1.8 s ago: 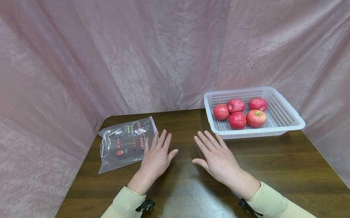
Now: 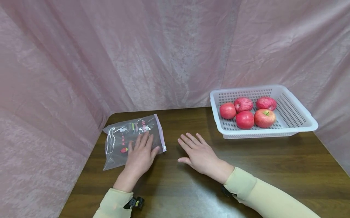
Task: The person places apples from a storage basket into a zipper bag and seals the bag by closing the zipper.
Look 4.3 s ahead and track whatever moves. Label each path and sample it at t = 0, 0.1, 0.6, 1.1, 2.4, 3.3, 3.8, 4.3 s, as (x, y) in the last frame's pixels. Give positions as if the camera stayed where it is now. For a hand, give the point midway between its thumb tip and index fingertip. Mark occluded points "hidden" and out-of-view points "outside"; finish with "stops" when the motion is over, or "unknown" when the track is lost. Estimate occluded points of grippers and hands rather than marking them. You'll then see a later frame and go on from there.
clear plastic zipper bag: (133, 140) (133, 140) (133, 140) (134, 140) (145, 139) (157, 138) (163, 139) (168, 140)
left hand: (154, 141) (153, 141) (149, 143) (151, 147) (163, 148) (173, 150) (179, 151) (183, 154)
right hand: (177, 150) (176, 150) (166, 153) (163, 157) (174, 157) (185, 161) (190, 165) (196, 169)

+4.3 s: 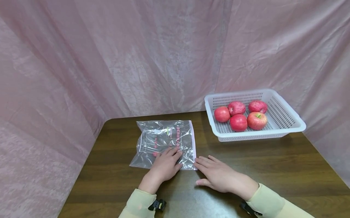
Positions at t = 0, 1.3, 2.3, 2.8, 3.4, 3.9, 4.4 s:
left hand: (180, 158) (187, 143) (192, 142) (188, 145) (183, 144) (180, 140) (182, 139)
right hand: (193, 172) (199, 159) (204, 150) (203, 149) (197, 145) (192, 141) (191, 146)

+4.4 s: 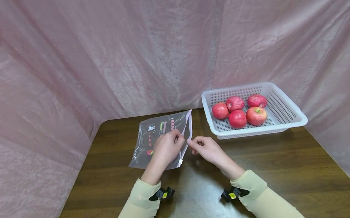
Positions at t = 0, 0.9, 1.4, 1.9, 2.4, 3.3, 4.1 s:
left hand: (179, 139) (169, 134) (160, 132) (160, 134) (169, 138) (168, 136) (153, 133)
right hand: (188, 146) (193, 146) (195, 146) (195, 145) (192, 142) (189, 147) (199, 145)

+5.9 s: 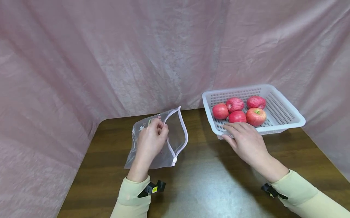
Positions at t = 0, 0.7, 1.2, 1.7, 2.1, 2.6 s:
right hand: (221, 131) (230, 132) (230, 132) (228, 120) (223, 115) (219, 113)

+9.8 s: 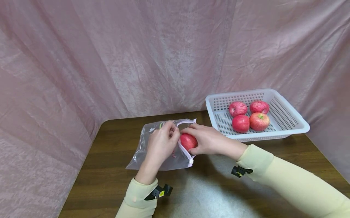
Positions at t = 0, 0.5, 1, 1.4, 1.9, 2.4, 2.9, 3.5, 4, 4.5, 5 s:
red apple: (188, 141) (187, 141) (170, 151) (162, 144) (153, 136) stops
right hand: (183, 142) (181, 143) (183, 142) (188, 140) (199, 134) (209, 128) (217, 122) (226, 116) (233, 115) (236, 118) (234, 121)

